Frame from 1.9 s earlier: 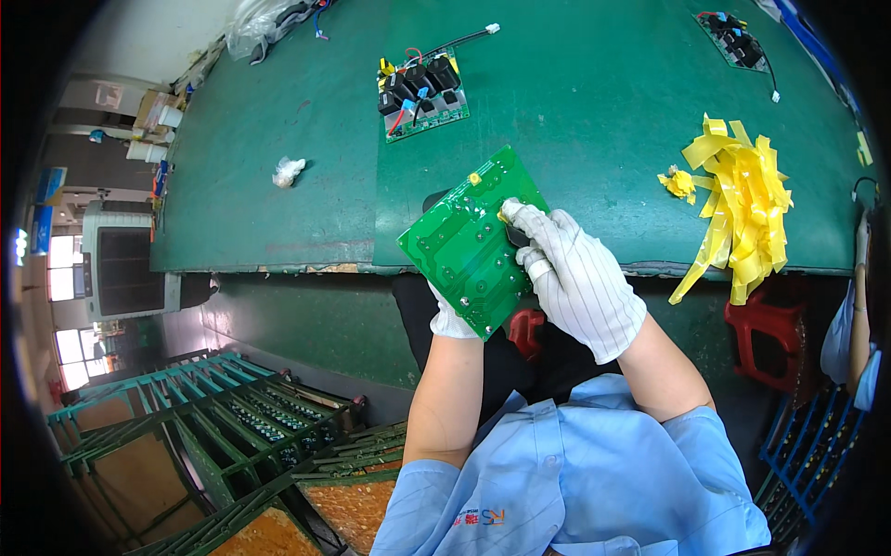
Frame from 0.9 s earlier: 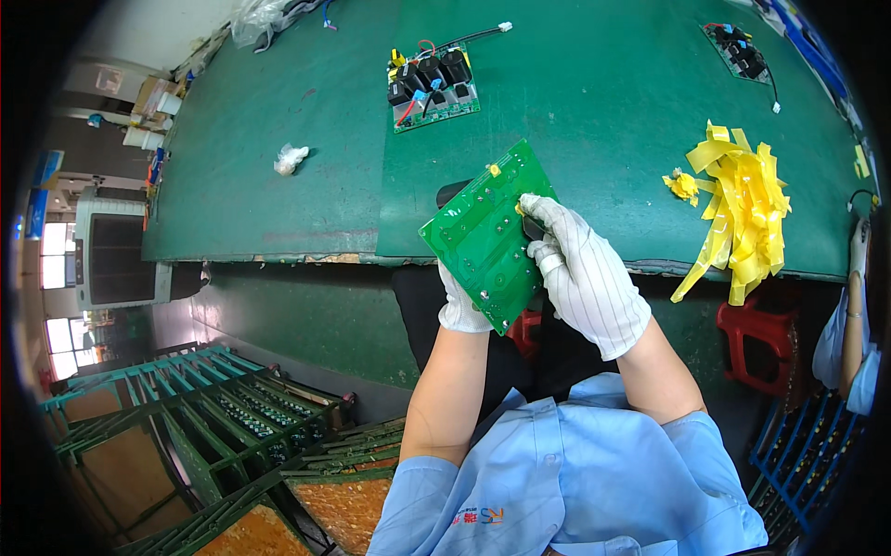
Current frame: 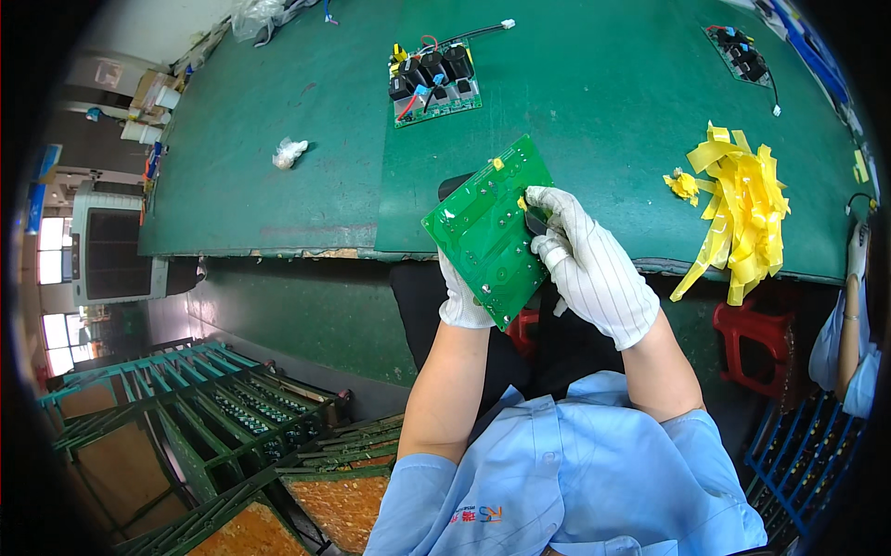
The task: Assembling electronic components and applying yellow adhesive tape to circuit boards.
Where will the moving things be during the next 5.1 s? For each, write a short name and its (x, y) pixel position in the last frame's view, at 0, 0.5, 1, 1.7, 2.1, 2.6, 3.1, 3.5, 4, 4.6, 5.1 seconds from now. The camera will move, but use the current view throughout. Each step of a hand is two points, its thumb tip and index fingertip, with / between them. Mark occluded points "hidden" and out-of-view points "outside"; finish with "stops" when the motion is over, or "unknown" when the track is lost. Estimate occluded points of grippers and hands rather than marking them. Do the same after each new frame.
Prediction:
square green circuit board with cable: (491, 232) (496, 232) (497, 231) (497, 232) (500, 229) (503, 231) (488, 235) (485, 234) (490, 235) (493, 227) (450, 203)
small dark metal blade: (535, 221) (539, 222) (538, 223) (560, 212) (688, 193) (557, 207) (513, 189) (512, 187) (519, 181) (639, 206) (703, 226)
small piece of yellow tape: (522, 203) (526, 202) (527, 204) (548, 196) (681, 177) hidden hidden hidden hidden hidden hidden
small piece of yellow tape: (497, 164) (502, 163) (503, 163) (494, 165) (496, 167) (503, 167) (495, 169) (494, 172) (501, 167) (682, 185) hidden
left hand: (441, 220)/(492, 195) (445, 212)/(497, 187) (444, 210)/(498, 188) (444, 214)/(497, 183) (451, 216)/(498, 187) (437, 214)/(494, 176) (440, 214)/(487, 185) (443, 218)/(489, 190) (439, 216)/(493, 184) (438, 214)/(483, 183) (394, 201)/(424, 164)
right hand: (543, 245)/(536, 198) (546, 245)/(539, 197) (546, 243)/(537, 197) (577, 228)/(568, 192) (692, 203)/(689, 175) (565, 225)/(560, 195) (525, 208)/(519, 182) (522, 206)/(512, 170) (534, 195)/(513, 160) (696, 215)/(690, 193) (698, 247)/(704, 211)

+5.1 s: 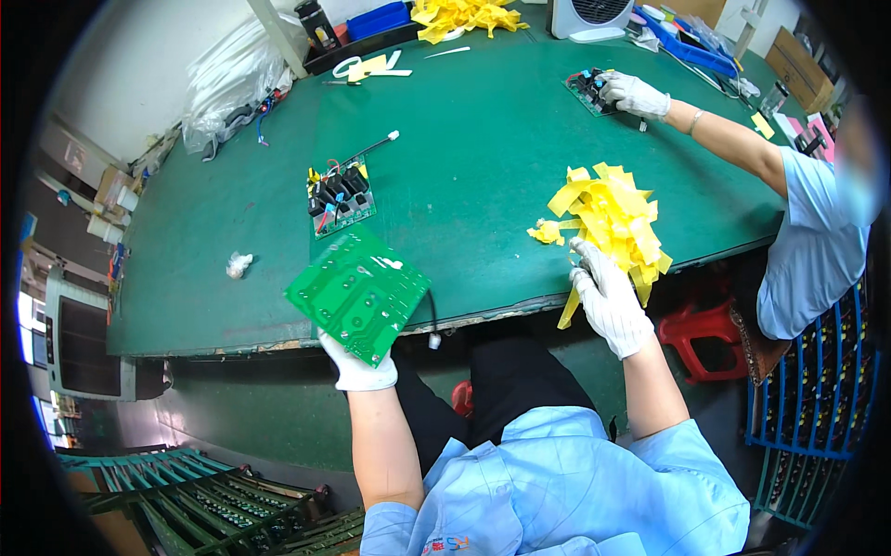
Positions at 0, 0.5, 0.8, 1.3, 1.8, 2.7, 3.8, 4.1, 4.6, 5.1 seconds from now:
square green circuit board with cable: (358, 293) (448, 284) (449, 285) (615, 107) (643, 136) stops
square green circuit board with cable: (340, 196) (340, 196) (340, 196) (341, 193) (377, 218) (427, 299) stops
small dark metal blade: (575, 259) hidden hidden hidden hidden (466, 304) hidden hidden hidden hidden
strip of yellow tape: hidden hidden hidden hidden (378, 197) (439, 277) (426, 268) (426, 268) (426, 268) (417, 270)
left hand: (317, 297)/(334, 266) (465, 288)/(453, 262) (317, 232)/(314, 225) (355, 172)/(345, 166) (398, 221)/(381, 208) (466, 234)/(457, 235) (426, 182)/(434, 180) (424, 181)/(431, 179) (388, 220)/(389, 210) (392, 225)/(393, 228)
right hand: (574, 277)/(573, 246) (509, 287)/(510, 249) (471, 284)/(472, 261) (636, 111)/(648, 105) (650, 133)/(665, 118) (481, 315)/(476, 306) (481, 305)/(463, 279) (489, 305)/(457, 278) (489, 303)/(457, 279) (473, 288)/(454, 271)

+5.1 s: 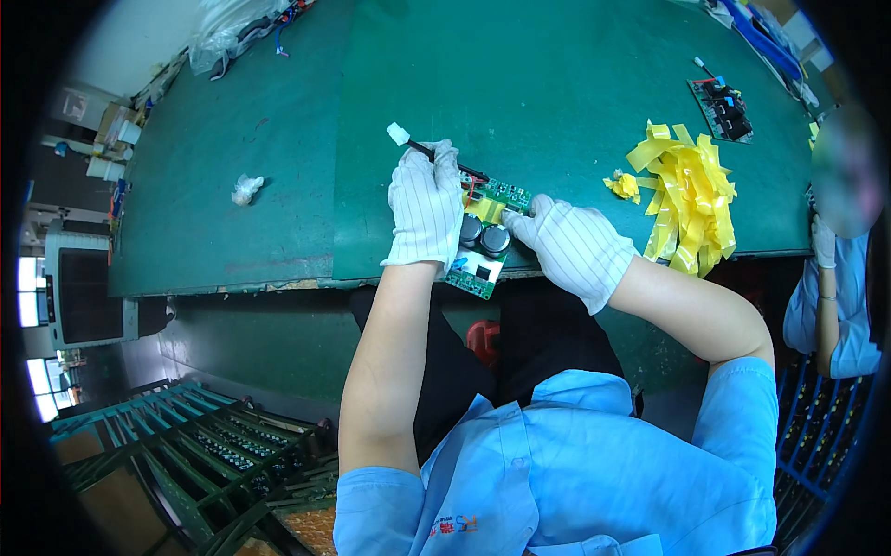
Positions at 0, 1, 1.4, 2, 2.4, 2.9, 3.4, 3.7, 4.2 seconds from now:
square green circuit board with cable: (477, 234) (476, 235) (478, 234) (485, 230) (466, 229) (468, 230) (423, 222) stops
small dark metal blade: hidden hidden hidden hidden hidden (728, 238) (474, 217) (454, 220) (452, 219)
strip of yellow tape: (483, 208) (483, 200) (478, 202) (580, 166) (715, 191) hidden hidden hidden hidden
left hand: (445, 148)/(443, 152) (438, 149)/(441, 152) (437, 145)/(436, 152) (438, 141)/(434, 149) (411, 160)/(404, 159) (497, 244)/(485, 219) (363, 190)/(422, 172) stops
right hand: (535, 235)/(513, 211) (525, 228)/(523, 218) (531, 232)/(524, 214) (649, 209)/(616, 175) (730, 219)/(720, 188) (728, 254)/(738, 214) (486, 234)/(477, 213) (468, 235)/(463, 213) (466, 234)/(459, 213)

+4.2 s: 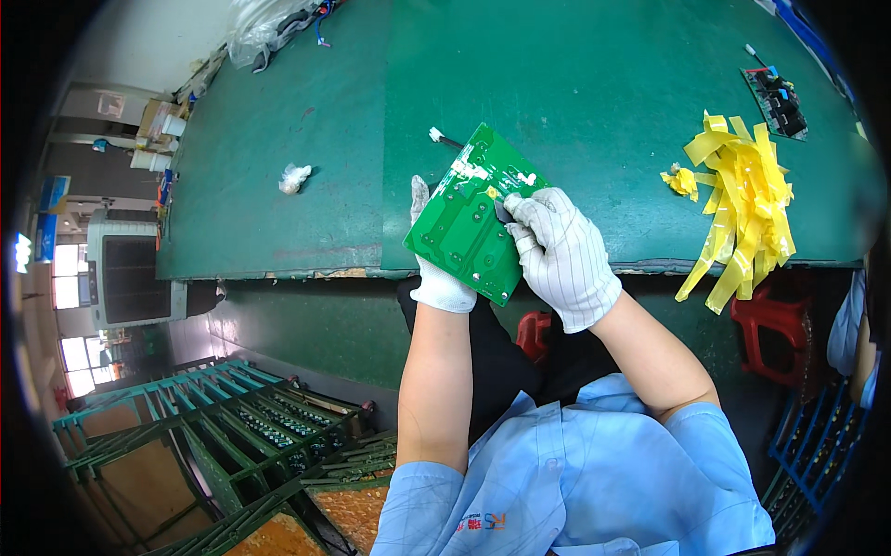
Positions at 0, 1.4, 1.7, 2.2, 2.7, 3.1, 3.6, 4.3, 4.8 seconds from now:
square green circuit board with cable: (473, 214) (483, 214) (483, 217) (481, 220) (488, 221) (496, 220) (498, 221) (498, 217) (490, 201)
small dark metal blade: (503, 211) (673, 172) (511, 185) (483, 186) (485, 203) (487, 211) (488, 208) hidden hidden
small piece of yellow tape: (491, 192) (662, 179) hidden hidden hidden hidden hidden hidden hidden
small piece of yellow tape: hidden (456, 168) (470, 165) (471, 168) (479, 174) (488, 176) (479, 179) (665, 177) hidden
left hand: (412, 183)/(472, 168) (412, 180)/(472, 162) (418, 179)/(480, 158) (419, 180)/(475, 162) (421, 189)/(488, 168) (435, 192)/(480, 194) (441, 194)/(479, 192) (419, 194)/(470, 179) (415, 186)/(459, 168)
right hand: (518, 227)/(510, 205) (676, 187)/(682, 157) (524, 201)/(516, 174) (502, 198)/(491, 182) (497, 222)/(495, 202) (494, 230)/(498, 210) (502, 226)/(488, 184) (670, 170)/(665, 140) (712, 213)/(721, 176)

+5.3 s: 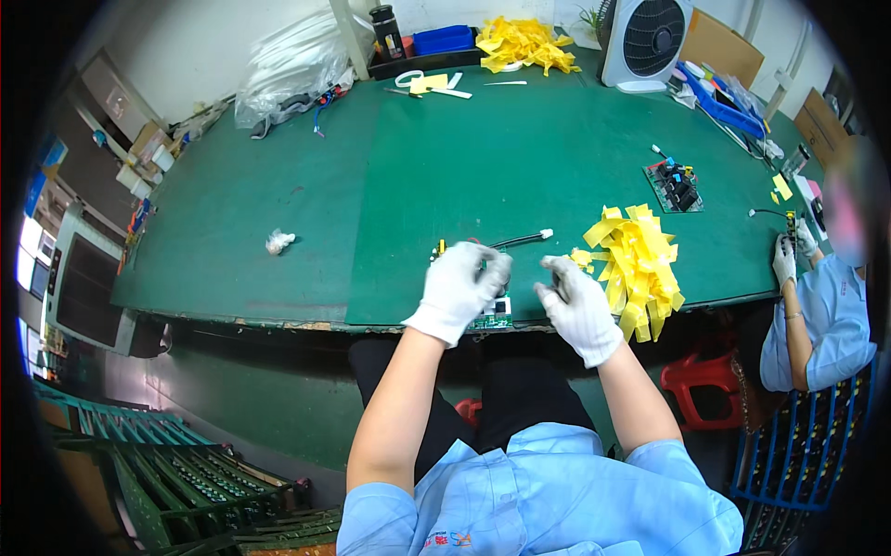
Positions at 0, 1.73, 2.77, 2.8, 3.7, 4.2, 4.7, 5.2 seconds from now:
square green circuit board with cable: (480, 289) hidden hidden hidden hidden (707, 243) stops
large rectangular circuit board: hidden outside outside outside outside (274, 423) (401, 265) (423, 268)
small dark metal blade: hidden hidden hidden hidden hidden (518, 327) (503, 265) (502, 270)
left hand: (509, 263)/(496, 263) outside outside outside outside (249, 395)/(265, 362) (393, 265)/(373, 266) (398, 270)/(415, 248)

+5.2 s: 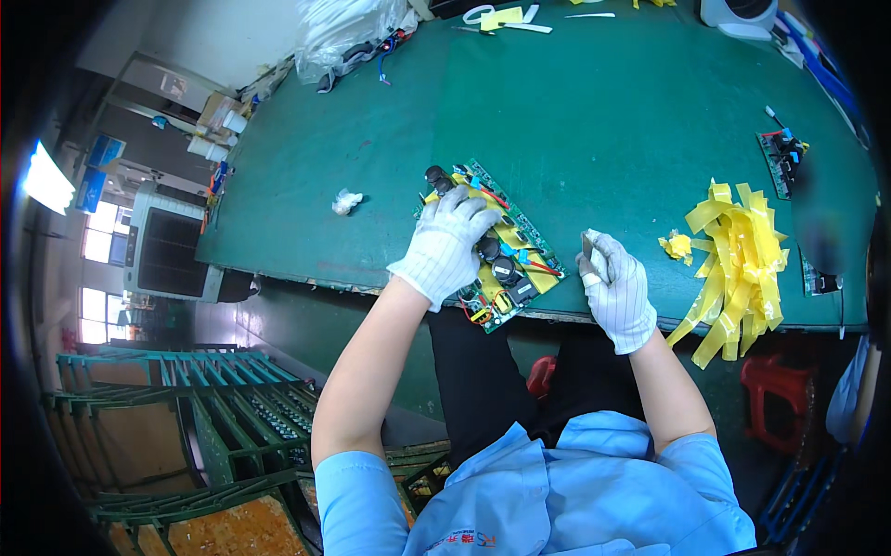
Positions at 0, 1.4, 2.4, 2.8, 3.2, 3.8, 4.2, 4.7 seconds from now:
large rectangular circuit board: (490, 246) (483, 264) (484, 264) (484, 264) (483, 267) (476, 268) (468, 270) (461, 273)
small dark metal blade: (588, 247) (572, 281) (571, 281) (571, 282) (567, 266) hidden hidden hidden
left hand: (471, 237)/(490, 213) (532, 225)/(532, 216) (534, 223)/(531, 218) (534, 224)/(531, 219) (533, 224)/(532, 218) (486, 210)/(490, 200) (466, 219)/(470, 208) (517, 239)/(512, 224)
right hand: (580, 265)/(588, 236) (600, 296)/(597, 283) (596, 294)/(596, 281) (595, 297)/(592, 277) (592, 275)/(582, 255) (575, 258)/(558, 253) (545, 243)/(529, 235) (562, 255)/(551, 247)

